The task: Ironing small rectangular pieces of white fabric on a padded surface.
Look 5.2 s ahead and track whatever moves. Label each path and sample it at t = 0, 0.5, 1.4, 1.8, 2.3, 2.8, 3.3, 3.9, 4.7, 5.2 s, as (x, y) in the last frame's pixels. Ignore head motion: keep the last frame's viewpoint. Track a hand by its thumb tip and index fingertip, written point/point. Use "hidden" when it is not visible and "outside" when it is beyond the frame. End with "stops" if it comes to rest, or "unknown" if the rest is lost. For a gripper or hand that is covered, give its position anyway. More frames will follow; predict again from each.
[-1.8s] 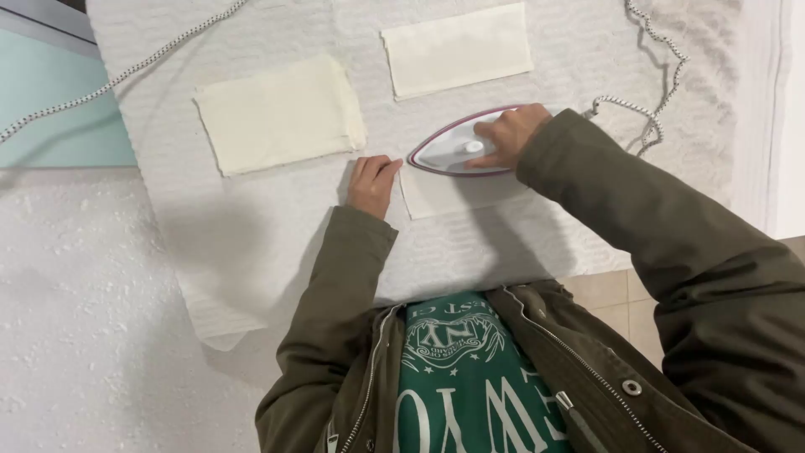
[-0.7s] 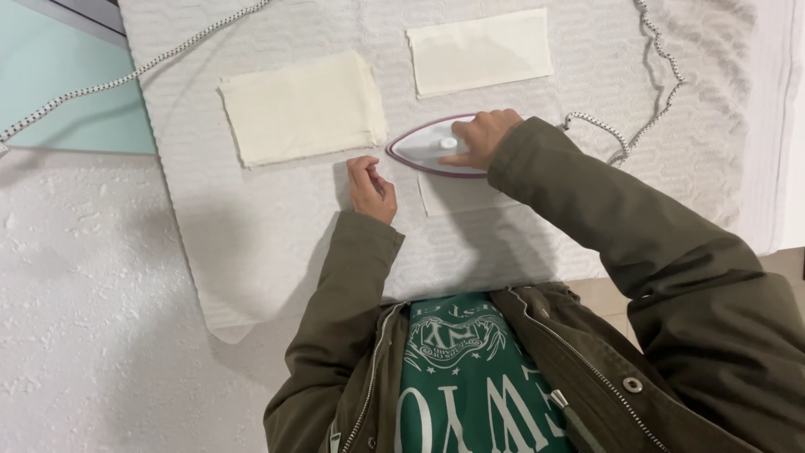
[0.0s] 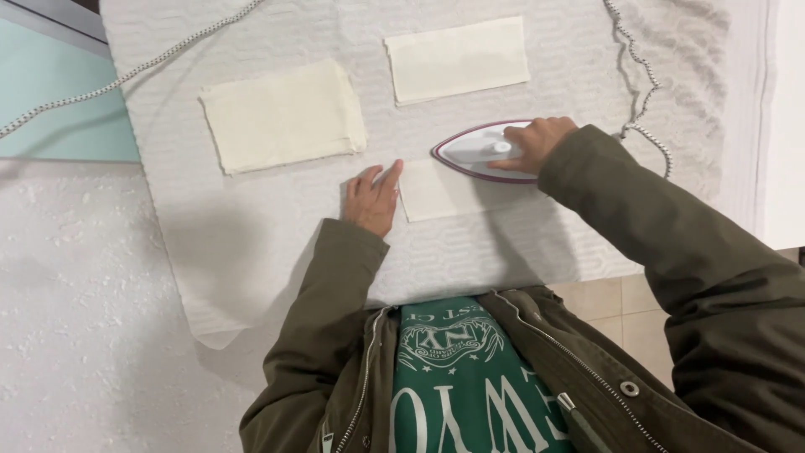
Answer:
white and purple iron: (499, 151) (569, 155) (512, 196) (498, 202) (462, 204) (449, 197) (519, 196) (625, 169) (644, 141) (644, 141)
white fabric rectangle: (460, 187) (460, 187) (460, 187) (460, 187) (460, 187) (460, 187) (460, 187) (460, 187) (465, 167) (462, 34)
left hand: (396, 193)/(400, 162) (391, 198)/(398, 171) (410, 208)/(390, 168) (409, 211)/(389, 171) (379, 225)/(382, 192) (385, 225)/(393, 192) (447, 218)/(438, 175) (413, 184)/(408, 163) (407, 158)/(403, 140) (395, 19)/outside
right hand: (491, 168)/(514, 143) (558, 166)/(583, 146) (516, 194)/(531, 198) (502, 202)/(512, 205) (466, 207)/(480, 209) (448, 200)/(468, 201) (521, 198)/(538, 200) (623, 173)/(653, 155) (505, 155)/(504, 139) (511, 21)/(512, 9)

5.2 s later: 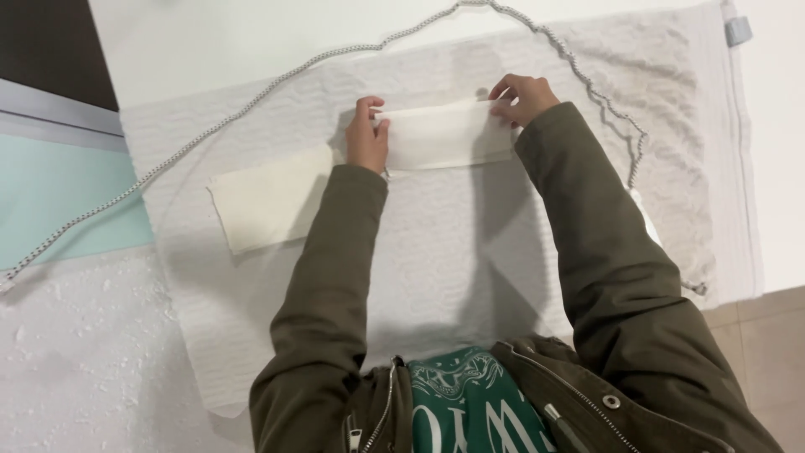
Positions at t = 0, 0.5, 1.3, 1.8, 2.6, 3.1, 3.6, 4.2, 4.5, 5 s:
white and purple iron: (645, 220) (645, 220) (645, 220) (645, 220) (548, 237) (506, 227) (467, 241) (442, 245) (438, 240) (490, 232)
white fabric rectangle: (274, 199) (274, 199) (367, 237) (471, 226) (507, 238) stops
left hand: (388, 121)/(380, 103) (353, 230)/(352, 226) (410, 244)/(407, 232) (453, 237)/(451, 214) (422, 216)/(418, 200) (419, 210)/(410, 192) (394, 218)/(393, 192) (378, 231)/(381, 211) (378, 235)/(383, 212) (459, 241)/(447, 206)
right hand: (493, 113)/(493, 103) (473, 195)/(480, 176) (439, 222)/(425, 223) (518, 212)/(527, 207) (554, 238)/(573, 238) (511, 234)/(524, 237) (468, 250)/(483, 249) (443, 249)/(461, 242) (440, 247)/(458, 241) (494, 236)/(513, 238)

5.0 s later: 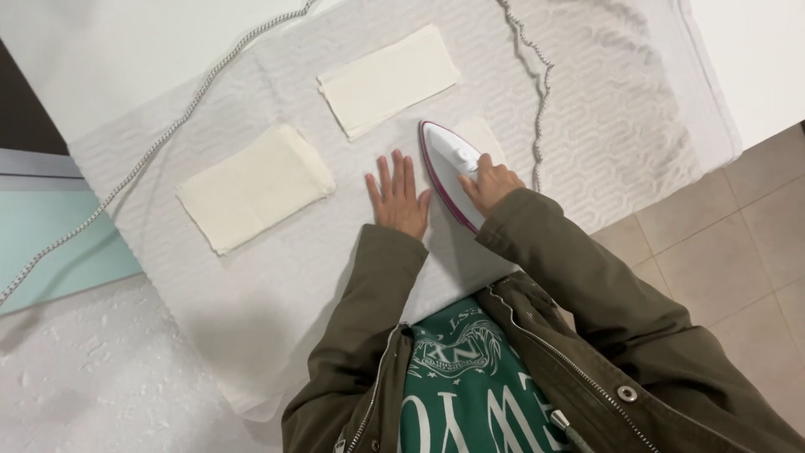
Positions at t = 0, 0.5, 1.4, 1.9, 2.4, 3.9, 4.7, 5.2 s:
white and purple iron: (454, 171) (498, 154) (606, 117) (606, 117) (606, 117) (601, 100) (539, 123) (519, 125)
white fabric rectangle: (438, 182) (438, 182) (438, 182) (410, 209) (424, 203) (431, 199) stops
left hand: (428, 189)/(407, 156) (434, 192)/(410, 158) (371, 196)/(365, 187) (368, 195)/(365, 195) (368, 196)/(367, 190) (468, 176)/(464, 146) (426, 182)/(442, 149) (419, 187)/(423, 170)
right hand: (462, 176)/(483, 173) (505, 156)/(525, 156) (412, 184)/(392, 166) (446, 166)/(441, 152) (481, 141)/(476, 133) (598, 101)/(634, 85) (542, 146)/(552, 111) (523, 152)/(531, 115)

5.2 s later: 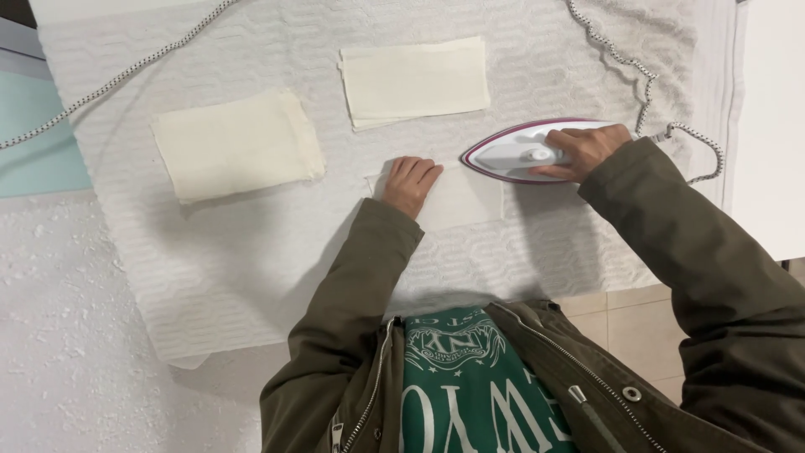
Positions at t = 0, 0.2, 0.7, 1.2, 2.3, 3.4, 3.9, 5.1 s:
white and purple iron: (536, 151) (527, 150) (497, 149) (469, 149) (399, 162) (532, 156) (583, 154) (605, 159)
white fabric rectangle: (443, 198) (443, 198) (443, 198) (443, 198) (443, 198) (443, 198) (457, 177) (487, 180)
left hand: (428, 181)/(438, 165) (423, 181)/(433, 165) (384, 184)/(393, 170) (369, 185)/(378, 173) (323, 189)/(330, 177) (358, 192)/(374, 168) (459, 152)/(458, 148) (445, 191)/(436, 154)
right hand: (536, 176)/(550, 145) (525, 175)/(538, 145) (497, 175)/(511, 143) (468, 173)/(485, 142) (401, 180)/(413, 146) (528, 163)/(553, 139) (579, 155)/(608, 142) (481, 148)/(473, 129)

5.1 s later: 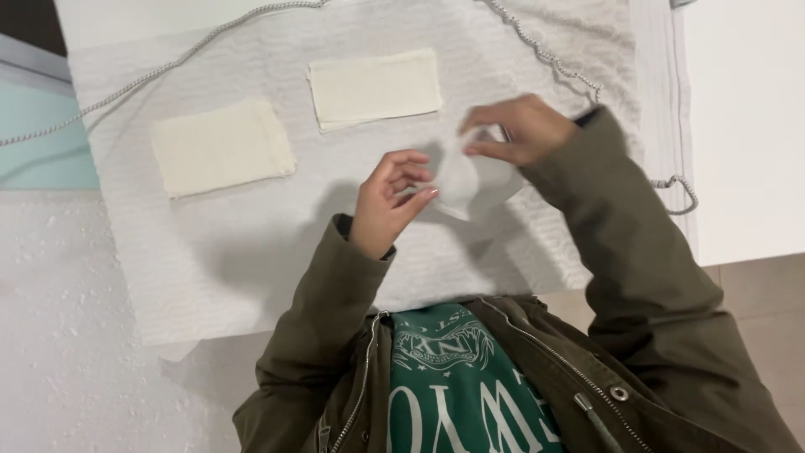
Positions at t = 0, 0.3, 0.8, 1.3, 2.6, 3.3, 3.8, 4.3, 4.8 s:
white and purple iron: (584, 161) (588, 162) (588, 162) (588, 162) (588, 162) (588, 162) (588, 162) (609, 150) (541, 164)
white fabric rectangle: (472, 184) (393, 201) (419, 187) (410, 190) (435, 192) stops
left hand: (434, 196)/(425, 160) (377, 225)/(364, 200) (378, 198)/(369, 187) (364, 189)/(358, 177) (384, 175)/(380, 171) (455, 182)/(472, 154) (444, 187)/(471, 159) (446, 188)/(474, 159) (458, 188)/(473, 162)
right hand: (469, 155)/(462, 136) (379, 188)/(372, 175) (468, 156)/(469, 131) (461, 161)/(457, 139) (490, 161)/(494, 153) (494, 163)/(492, 157) (493, 163)/(491, 155) (604, 156)/(639, 141) (541, 184)/(565, 164)

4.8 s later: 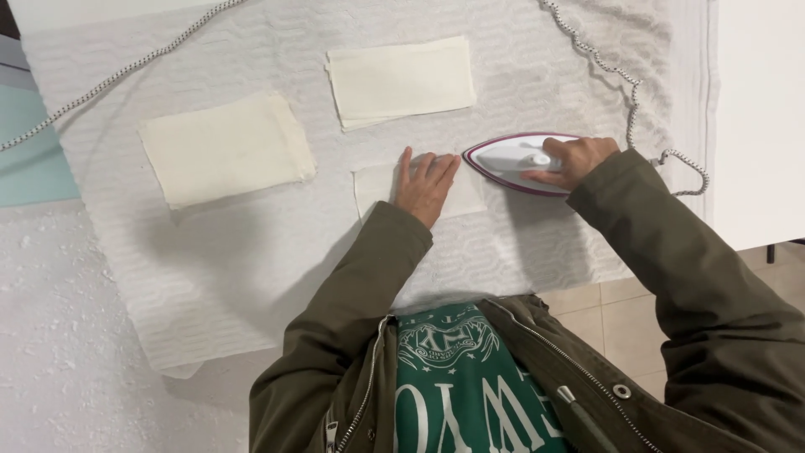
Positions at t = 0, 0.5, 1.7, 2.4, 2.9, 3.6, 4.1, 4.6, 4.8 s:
white and purple iron: (532, 164) (504, 154) (433, 156) (392, 152) (405, 154) (484, 157) (499, 154) (548, 149) (567, 149)
left hand: (441, 183)/(456, 156) (364, 176)/(373, 164) (348, 185)/(357, 173) (321, 185)/(325, 160) (330, 186)/(340, 159) (342, 191)/(360, 160) (353, 182)/(363, 162) (365, 171)/(360, 162) (367, 171)/(362, 164)
right hand: (525, 178)/(548, 157) (501, 174)/(519, 148) (428, 174)/(449, 148) (386, 173)/(409, 146) (397, 174)/(418, 146) (479, 170)/(499, 147) (493, 166)/(516, 146) (533, 149)/(566, 133) (444, 167)/(441, 134)

